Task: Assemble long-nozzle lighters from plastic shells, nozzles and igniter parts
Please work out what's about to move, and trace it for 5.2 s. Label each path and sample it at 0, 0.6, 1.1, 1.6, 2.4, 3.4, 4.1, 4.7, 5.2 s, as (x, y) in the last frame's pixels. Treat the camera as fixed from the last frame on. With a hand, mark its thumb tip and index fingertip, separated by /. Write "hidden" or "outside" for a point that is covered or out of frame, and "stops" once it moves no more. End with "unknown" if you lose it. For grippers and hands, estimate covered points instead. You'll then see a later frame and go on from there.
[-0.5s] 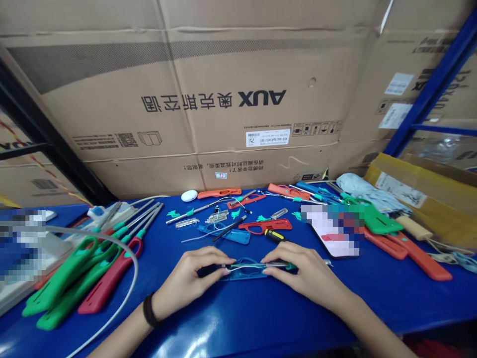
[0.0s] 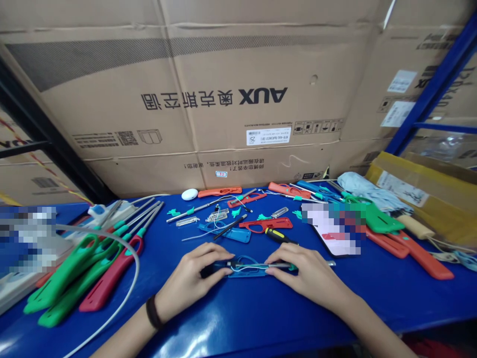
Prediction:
metal nozzle with green collar, wires and igniter: (268, 266) (270, 264) (267, 261) (265, 253) (265, 256) (262, 252) (263, 246) stops
blue lighter shell half: (237, 270) (236, 268) (235, 266) (231, 263) (231, 262) (230, 262) (229, 263) (232, 263) (233, 262)
left hand: (229, 269)/(237, 259) (226, 282)/(234, 265) (227, 282)/(236, 263) (228, 281)/(233, 259) stops
right hand: (271, 270)/(268, 266) (268, 266)/(264, 265) (266, 263)/(262, 260) (263, 255)/(261, 256) (263, 259)/(261, 256) (260, 254)/(258, 255) (260, 246)/(260, 249) (258, 244)/(255, 244) (259, 246)/(255, 247)

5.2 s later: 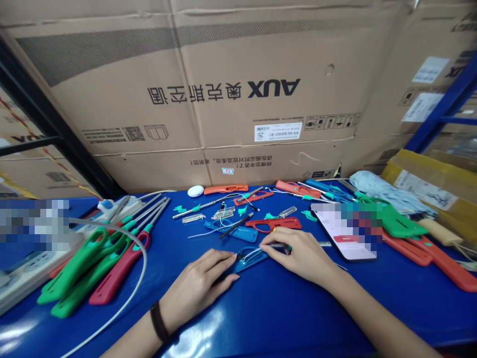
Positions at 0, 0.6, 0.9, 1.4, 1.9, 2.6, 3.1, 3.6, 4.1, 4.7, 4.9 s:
metal nozzle with green collar, wires and igniter: (271, 247) (270, 255) (267, 256) (267, 259) (269, 258) (266, 264) (266, 264) (268, 264) (266, 262) stops
right hand: (266, 247)/(262, 247) (263, 260)/(261, 257) (262, 258)/(259, 257) (257, 260)/(259, 261) (263, 257)/(263, 253) (256, 269)/(256, 266) (253, 268)/(254, 267) (256, 277)/(264, 264) (255, 263)/(258, 266) (251, 264)/(253, 267) (250, 268)/(252, 270)

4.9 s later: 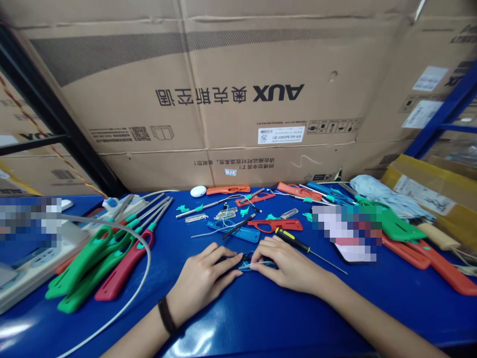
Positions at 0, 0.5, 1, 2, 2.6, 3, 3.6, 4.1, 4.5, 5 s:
left hand: (239, 273)/(245, 257) (239, 271)/(247, 266) (239, 271)/(246, 267) (239, 272)/(246, 267) (240, 270)/(247, 268) (241, 269)/(248, 266) stops
right hand: (253, 267)/(255, 269) (257, 272)/(252, 270) (254, 269)/(251, 270) (267, 265)/(264, 267) (260, 264)/(259, 264) (270, 270)/(267, 256) (273, 269)/(273, 263) (271, 261)/(266, 261) (265, 260)/(268, 266) (269, 264)/(267, 263)

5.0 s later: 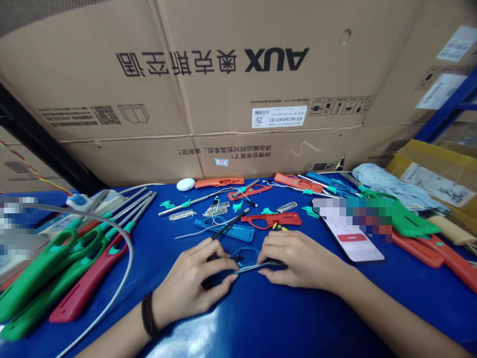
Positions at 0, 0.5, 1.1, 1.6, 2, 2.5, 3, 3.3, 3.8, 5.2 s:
metal nozzle with green collar, wires and igniter: (264, 265) (255, 267) (255, 264) (255, 264) (255, 263) (253, 264) (254, 263) (257, 260) stops
right hand: (265, 268)/(263, 268) (266, 267)/(264, 271) (265, 263)/(259, 266) (265, 264)/(261, 266) (265, 259)/(264, 266) (264, 264)/(258, 264) (263, 262)/(257, 266) (261, 265)/(254, 264) stops

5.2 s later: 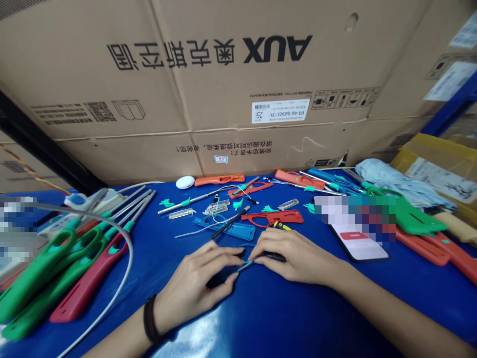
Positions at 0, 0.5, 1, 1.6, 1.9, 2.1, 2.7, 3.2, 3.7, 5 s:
metal nozzle with green collar, wires and igniter: (258, 259) (256, 263) (268, 257) (272, 251) (271, 251) (270, 250) (261, 252) (262, 250) (257, 252) (248, 253)
blue lighter shell half: (241, 256) (241, 258) (242, 259) (240, 257) (239, 256) (237, 255) (232, 254) (229, 252) (229, 253) (218, 250)
left hand: (233, 275)/(245, 265) (233, 276)/(248, 271) (232, 276)/(246, 269) (226, 268)/(235, 270) (225, 269)/(234, 271) (224, 268)/(233, 272) (220, 264)/(226, 268) (220, 262)/(225, 266) (219, 262)/(225, 265) (204, 256)/(208, 261)
right hand: (260, 260)/(252, 263) (264, 260)/(257, 264) (268, 264)/(262, 261) (272, 256)/(265, 252) (267, 256)/(261, 252) (266, 256)/(259, 253) (270, 257)/(253, 253) (268, 254)/(255, 252) (265, 253)/(254, 254) (261, 261)/(243, 252)

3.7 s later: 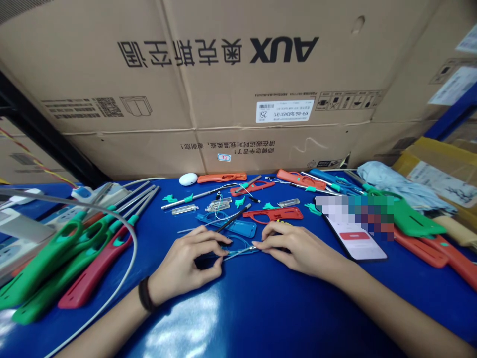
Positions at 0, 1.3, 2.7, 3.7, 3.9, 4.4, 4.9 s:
metal nozzle with green collar, wires and igniter: (258, 249) (249, 249) (244, 260) (233, 261) stops
blue lighter shell half: (232, 248) (220, 244) (208, 252) stops
clear plastic gas tank: (183, 209) (183, 209) (183, 209) (204, 210) (199, 213) (198, 218) (193, 221)
left hand: (221, 257)/(226, 260) (206, 251)/(210, 255) (195, 238)/(207, 239) (213, 215)/(209, 211) (208, 215)/(201, 214) (195, 224)/(192, 222) (192, 222)/(185, 225)
right hand: (266, 249)/(255, 250) (262, 257)/(245, 248) (238, 271)/(236, 261) (229, 264)/(232, 262) (229, 265)/(231, 263) (226, 264)/(229, 264) (227, 268)/(227, 266)

